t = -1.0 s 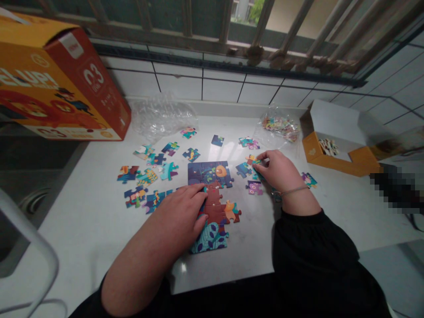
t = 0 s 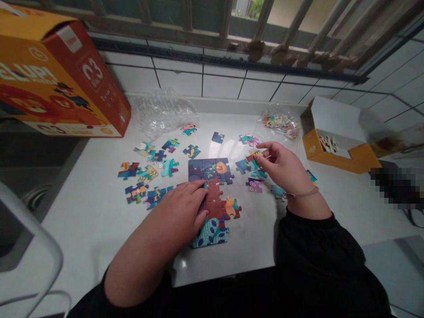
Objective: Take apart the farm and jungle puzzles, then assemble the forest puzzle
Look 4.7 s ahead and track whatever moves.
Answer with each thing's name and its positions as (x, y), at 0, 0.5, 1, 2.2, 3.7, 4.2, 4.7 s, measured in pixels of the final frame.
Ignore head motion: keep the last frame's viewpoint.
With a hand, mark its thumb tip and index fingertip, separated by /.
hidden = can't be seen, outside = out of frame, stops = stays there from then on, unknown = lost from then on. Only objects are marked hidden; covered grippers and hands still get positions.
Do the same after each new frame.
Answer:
yellow leaf puzzle piece: (257, 155) (238, 227) (237, 230) (236, 227) (237, 232) stops
brown, orange and blue puzzle piece: (129, 170) (129, 170) (129, 170) (129, 170) hidden (131, 182) (129, 183)
right hand: (254, 158)/(255, 152) (236, 226)/(236, 219) (235, 226)/(235, 221) (233, 227)/(231, 228) (246, 156)/(247, 163) stops

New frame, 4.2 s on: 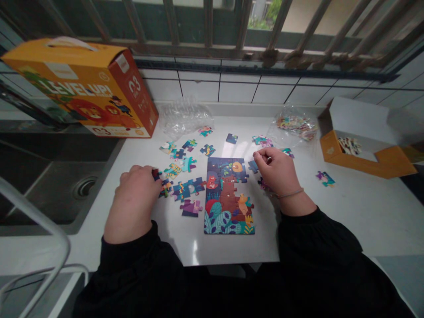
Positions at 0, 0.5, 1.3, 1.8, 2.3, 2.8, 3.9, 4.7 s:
brown, orange and blue puzzle piece: (156, 174) (155, 175) (228, 179) (242, 187) stops
left hand: (162, 178)/(162, 175) (161, 179)/(153, 174) (229, 188)/(229, 171) (227, 202)/(235, 199) (233, 208)/(240, 197) (235, 207)/(240, 196) (196, 193)/(196, 183) (195, 192)/(195, 177)
right hand: (256, 155)/(257, 162) (256, 156)/(256, 162) (235, 183)/(233, 174) (248, 185)/(247, 184) (240, 186)/(247, 185) (239, 185)/(248, 187) (254, 170)/(256, 174) (271, 161)/(271, 164)

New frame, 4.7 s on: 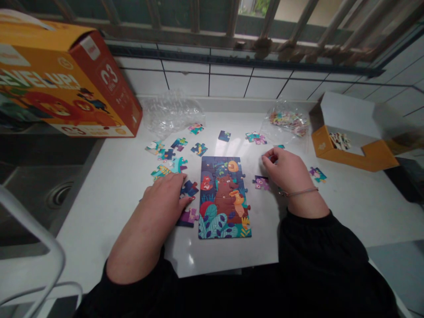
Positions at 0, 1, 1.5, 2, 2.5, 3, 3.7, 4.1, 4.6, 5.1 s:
dark blue puzzle piece: (190, 188) (215, 195) (235, 170) (249, 163) stops
purple edge puzzle piece: (187, 217) (187, 217) (187, 217) (187, 217) (187, 217) (187, 208) (206, 181) (219, 183) (212, 180) (212, 179)
teal patterned puzzle piece: (252, 137) (252, 137) (252, 137) (252, 137) (252, 137) (252, 137) (252, 137) (252, 137) (253, 136) (259, 146)
left hand: (187, 195)/(186, 180) (208, 195)/(209, 202) (207, 197)/(212, 198) (205, 205)/(217, 192) (181, 222)/(182, 195) (185, 216)/(184, 205) (211, 185)/(207, 183) (218, 183)/(222, 185) (215, 204)/(219, 193) (217, 212)/(218, 192)
right hand: (266, 159)/(265, 162) (223, 194)/(219, 186) (239, 167)/(236, 165) (259, 159)/(256, 151) (235, 174)/(237, 179) (234, 217)/(218, 187) (226, 207)/(215, 183) (246, 148)/(245, 151) (251, 141)/(248, 132) (261, 139)/(260, 140)

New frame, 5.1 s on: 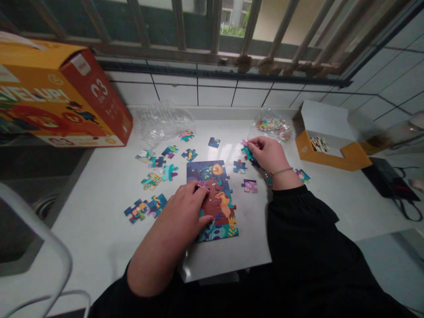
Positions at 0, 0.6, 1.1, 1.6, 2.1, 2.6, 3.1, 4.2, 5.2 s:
partly assembled forest puzzle: (212, 200) (212, 200) (212, 200) (212, 200) (212, 200) (212, 200) (212, 200) (212, 200) (205, 176)
dark blue puzzle piece: (240, 166) (238, 166) (239, 163) (240, 194) (231, 182) (217, 167) stops
purple edge puzzle piece: (203, 185) (202, 186) (202, 186) (202, 186) (197, 183) (195, 183) (191, 170) stops
yellow and mint puzzle piece: (151, 181) (151, 181) (151, 181) (151, 181) (151, 181) (151, 181) (152, 182) (187, 180) (217, 186)
left hand: (208, 217)/(209, 198) (209, 215)/(209, 197) (208, 218)/(209, 195) (207, 217)/(208, 196) (206, 210)/(206, 188) (204, 204)/(203, 180) (153, 189)/(144, 180) (190, 188)/(182, 178) (210, 214)/(218, 200)
right hand: (248, 145)/(248, 146) (239, 164)/(246, 163) (240, 169)/(243, 164) (240, 196)/(236, 189) (234, 184)/(231, 178) (236, 168)/(236, 165) (246, 158)/(247, 157) (334, 151)/(325, 156) (293, 171)/(295, 173)

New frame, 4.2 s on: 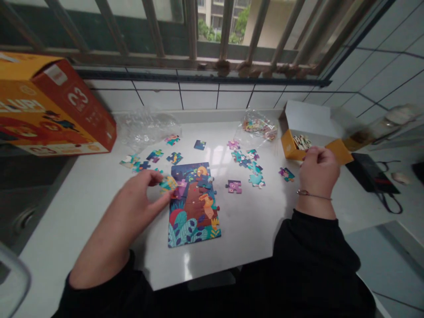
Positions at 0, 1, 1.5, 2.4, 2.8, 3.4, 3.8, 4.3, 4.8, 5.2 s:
partly assembled forest puzzle: (193, 202) (190, 180) stops
teal patterned puzzle piece: (238, 156) (238, 156) (238, 156) (238, 156) (238, 156) (238, 156) (237, 154) (216, 181) (216, 193) (216, 191)
yellow and mint puzzle piece: (168, 184) (202, 188) (202, 189) (204, 198) (202, 200) (199, 196) stops
teal and purple edge puzzle piece: (287, 174) (283, 173) (218, 202) (221, 207) stops
left hand: (171, 192)/(164, 182) (194, 217)/(202, 202) (197, 213)/(202, 203) (194, 208)/(201, 204) (192, 208)/(199, 199) (186, 205)/(193, 198) stops
right hand: (313, 150)/(307, 154) (279, 170)/(281, 172) (215, 203)/(218, 199) (223, 206)/(225, 200) (224, 206)/(225, 205) (259, 160)/(262, 160) (234, 159)/(240, 154) (218, 184)/(217, 177) (219, 196)/(218, 188) (218, 193)/(221, 186)

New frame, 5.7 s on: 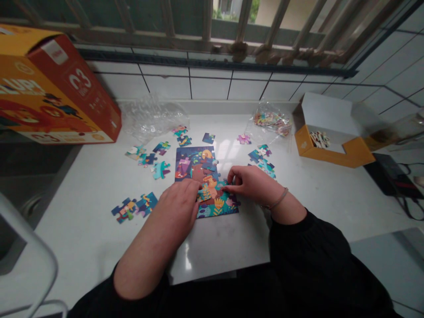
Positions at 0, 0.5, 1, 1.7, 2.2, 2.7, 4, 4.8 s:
teal, white and purple puzzle piece: (264, 150) (264, 150) (264, 149) (264, 150) (242, 194) (240, 194) (244, 198) (243, 198)
right hand: (225, 190)/(231, 186) (283, 145)/(281, 154) (261, 151)/(268, 149) (264, 152)/(264, 145) (243, 201)/(238, 193) (237, 199)/(235, 189) (241, 209)/(238, 197) (242, 210)/(238, 198)

